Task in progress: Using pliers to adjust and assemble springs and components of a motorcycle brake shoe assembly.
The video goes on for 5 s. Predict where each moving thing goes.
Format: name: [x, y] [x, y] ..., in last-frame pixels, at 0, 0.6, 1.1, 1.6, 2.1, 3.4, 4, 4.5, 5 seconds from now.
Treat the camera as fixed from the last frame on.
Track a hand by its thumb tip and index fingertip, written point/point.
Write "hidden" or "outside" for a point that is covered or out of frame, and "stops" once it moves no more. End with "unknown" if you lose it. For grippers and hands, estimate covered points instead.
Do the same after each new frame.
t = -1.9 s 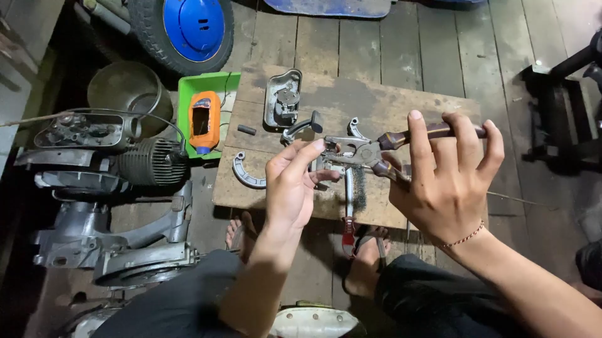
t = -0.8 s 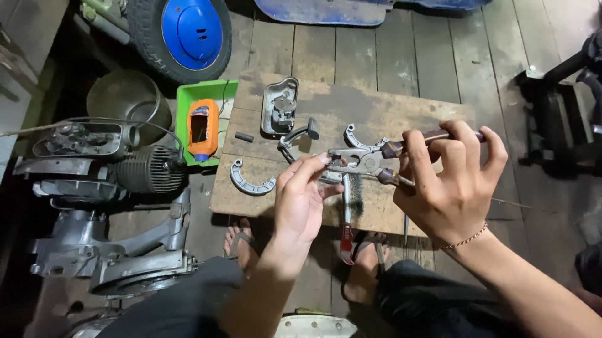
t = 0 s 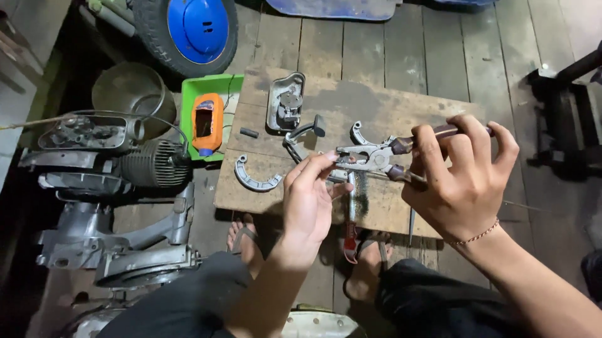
pliers with dark handles: [392, 159] [387, 153] [390, 153] [389, 160] [399, 194] [383, 199] stops
small dark metal clip: [341, 156] [336, 148] [340, 145] [339, 148] [323, 137] [323, 140] [342, 159] [356, 116] [376, 130]
curved silver brake shoe: [251, 183] [251, 183] [251, 183] [251, 183] [251, 183] [251, 183] [251, 183] [240, 173] [275, 137]
left hand: [330, 157]/[336, 165] [333, 147]/[333, 152] [335, 147]/[336, 139] [336, 147]/[336, 141] [322, 145]/[317, 130] [327, 148]/[322, 132] [344, 170]/[338, 149] [281, 191]/[265, 167] [282, 139]/[274, 123]
right hand: [437, 157]/[422, 129] [417, 142]/[413, 118] [403, 166]/[406, 126] [406, 182]/[408, 134] [407, 209]/[419, 208] [368, 170]/[363, 161] [345, 171]/[336, 158] [356, 125]/[359, 121] [377, 134]/[381, 136]

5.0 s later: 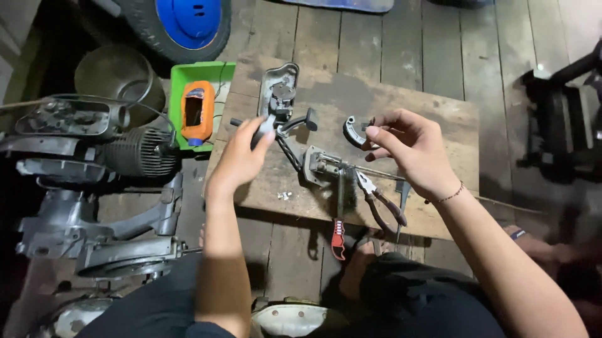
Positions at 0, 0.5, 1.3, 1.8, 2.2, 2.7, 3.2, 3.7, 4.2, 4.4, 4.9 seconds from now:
small dark metal clip: [367, 127] [382, 113] [324, 130] [322, 156] [316, 160] [309, 162] [313, 158] [316, 179] [314, 158] [319, 147] [315, 135]
curved silver brake shoe: [264, 130] [316, 100] [273, 156] [253, 189] [266, 203] [273, 189] [272, 173] [272, 187] [286, 174] [280, 176] [273, 197]
left hand: [271, 132]/[265, 116] [324, 79]/[331, 75] [270, 127]/[297, 132] [255, 115]/[278, 138] [272, 142]/[289, 156] [284, 144]/[294, 162] [285, 147]/[294, 157] [286, 177]/[298, 168] [284, 151]/[295, 157] [285, 134]/[294, 146] [280, 132]/[297, 137]
right hand: [368, 132]/[372, 134] [386, 125]/[384, 114] [328, 146]/[328, 128] [326, 174]/[332, 153] [323, 176]/[328, 157] [313, 181]/[314, 163] [308, 174]/[308, 154] [311, 190]/[308, 166] [307, 171]/[311, 152] [318, 163]/[319, 144] [329, 149]/[330, 121]

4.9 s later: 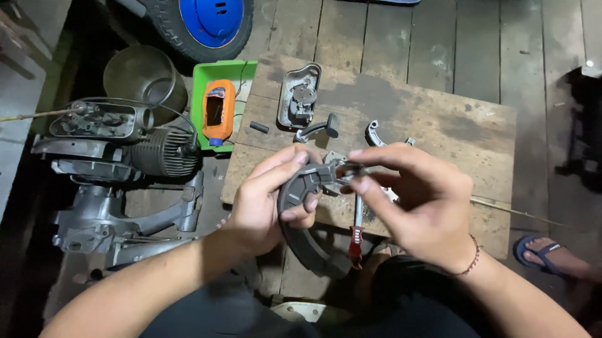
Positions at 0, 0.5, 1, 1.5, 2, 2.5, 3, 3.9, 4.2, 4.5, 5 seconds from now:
small dark metal clip: [339, 169] [323, 176] [342, 183] [341, 185] [343, 175] [337, 162] [330, 163] [345, 166] [347, 167] [342, 175] [316, 157]
curved silver brake shoe: [293, 223] [295, 240] [302, 207] [302, 213] [303, 211] [292, 214] [295, 212] [304, 189] [309, 192] [301, 193] [287, 187]
left hand: [302, 157]/[319, 163] [311, 153]/[329, 174] [306, 162]/[320, 173] [306, 173]/[322, 172] [306, 165]/[321, 172] [302, 144]/[315, 156] [306, 149]/[309, 167] [335, 190]/[330, 161] [334, 189]/[330, 162] [330, 185]/[330, 163] [311, 171]/[303, 157]
right hand: [354, 185]/[356, 155] [351, 183]/[341, 178] [347, 192]/[365, 151] [341, 205]/[359, 174] [345, 197]/[356, 169] [349, 171]/[347, 168] [340, 179]/[338, 175] [346, 183]/[363, 150] [344, 181]/[357, 159] [350, 189]/[348, 173] [498, 150]/[494, 121]

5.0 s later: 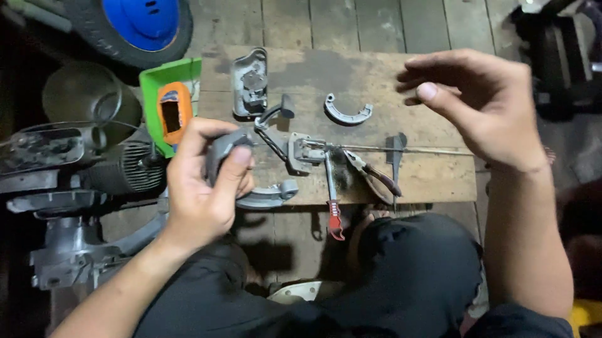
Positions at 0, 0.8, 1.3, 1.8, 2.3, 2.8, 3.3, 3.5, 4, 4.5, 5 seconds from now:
pliers with dark handles: [369, 172] [363, 174] [397, 146] [322, 158] [338, 163] [347, 174] [348, 176] stops
small dark metal clip: [246, 137] [238, 127] [230, 134] [249, 167] [282, 176] hidden hidden hidden [293, 189] [296, 191] [299, 195]
curved silver brake shoe: [224, 174] [224, 176] [210, 187] [221, 191] [259, 187] [274, 205] [276, 205] [277, 208] [274, 199] [271, 200] [278, 204]
left hand: [245, 151]/[234, 140] [236, 148]/[232, 138] [227, 153]/[223, 144] [245, 187]/[239, 168] [265, 200]/[261, 181] [247, 213]/[269, 196] [242, 216]/[271, 200] [250, 216]/[271, 202] [266, 212]/[281, 194] [283, 218]/[278, 191] [265, 222]/[276, 197]
right hand: [418, 92]/[411, 66] [369, 192]/[372, 180] [402, 183]/[391, 169] [346, 198]/[341, 180] [359, 177]/[358, 166] [367, 184]/[373, 144] [391, 155]/[359, 132] [386, 163]/[358, 135] [367, 194]/[345, 139] [370, 190]/[347, 139] [384, 187]/[346, 139]

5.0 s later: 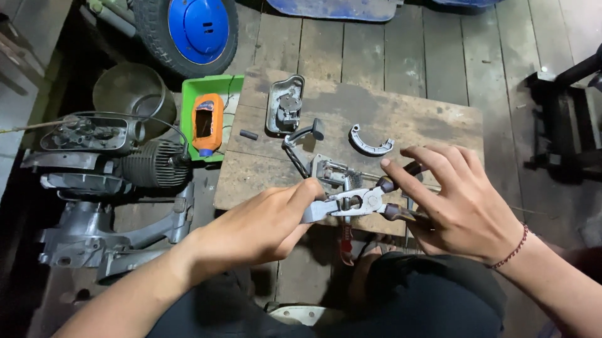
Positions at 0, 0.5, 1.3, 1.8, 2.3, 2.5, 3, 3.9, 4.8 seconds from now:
pliers with dark handles: [383, 200] [379, 199] [383, 214] [383, 220] [379, 208] [377, 207] [382, 208] [376, 212] [384, 193]
small dark metal clip: [336, 206] [335, 204] hidden hidden hidden hidden [330, 216] hidden [336, 187]
curved silver brake shoe: [315, 211] [315, 210] [317, 225] [316, 233] [312, 220] [311, 219] [306, 220] [312, 220] [293, 196]
left hand: [299, 226]/[315, 204] [278, 228]/[298, 214] [333, 235]/[341, 197] [340, 246]/[344, 199] [335, 227]/[332, 196] [338, 226]/[329, 198] [340, 240]/[323, 185] [345, 236]/[325, 203] [327, 210]/[316, 177]
right hand: [411, 212]/[387, 162] [399, 203]/[387, 159] [399, 228]/[402, 178] [390, 232]/[402, 184] [377, 230]/[402, 175] [379, 232]/[400, 176] [394, 231]/[399, 165] [389, 231]/[399, 180] [409, 220]/[393, 160]

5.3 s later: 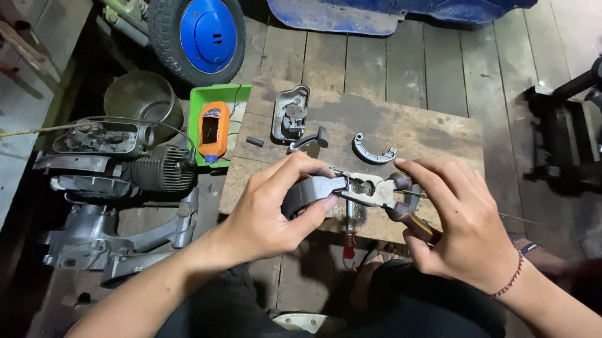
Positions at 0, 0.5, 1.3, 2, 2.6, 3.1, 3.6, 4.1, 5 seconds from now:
pliers with dark handles: [393, 195] [394, 196] [373, 202] [374, 203] [373, 198] [373, 198] [374, 196] [378, 196] [367, 192]
small dark metal clip: [344, 183] [342, 183] [329, 153] [333, 147] [341, 149] [341, 150] [339, 148] [346, 148] [339, 141]
curved silver brake shoe: [303, 194] [304, 195] [299, 191] [306, 192] [315, 190] stops
left hand: [332, 201]/[327, 177] [332, 198]/[327, 176] [320, 170]/[316, 154] [325, 162]/[324, 150] [334, 164]/[336, 152] [333, 163]/[335, 150] [331, 162]/[332, 151] [333, 165]/[351, 137] [333, 157]/[349, 122]
right hand: [418, 226]/[401, 163] [421, 232]/[400, 170] [386, 235]/[368, 191] [382, 218]/[367, 170] [382, 220]/[377, 165] [382, 220]/[375, 174] [382, 217]/[377, 171] [387, 217]/[380, 179] [376, 220]/[366, 178]

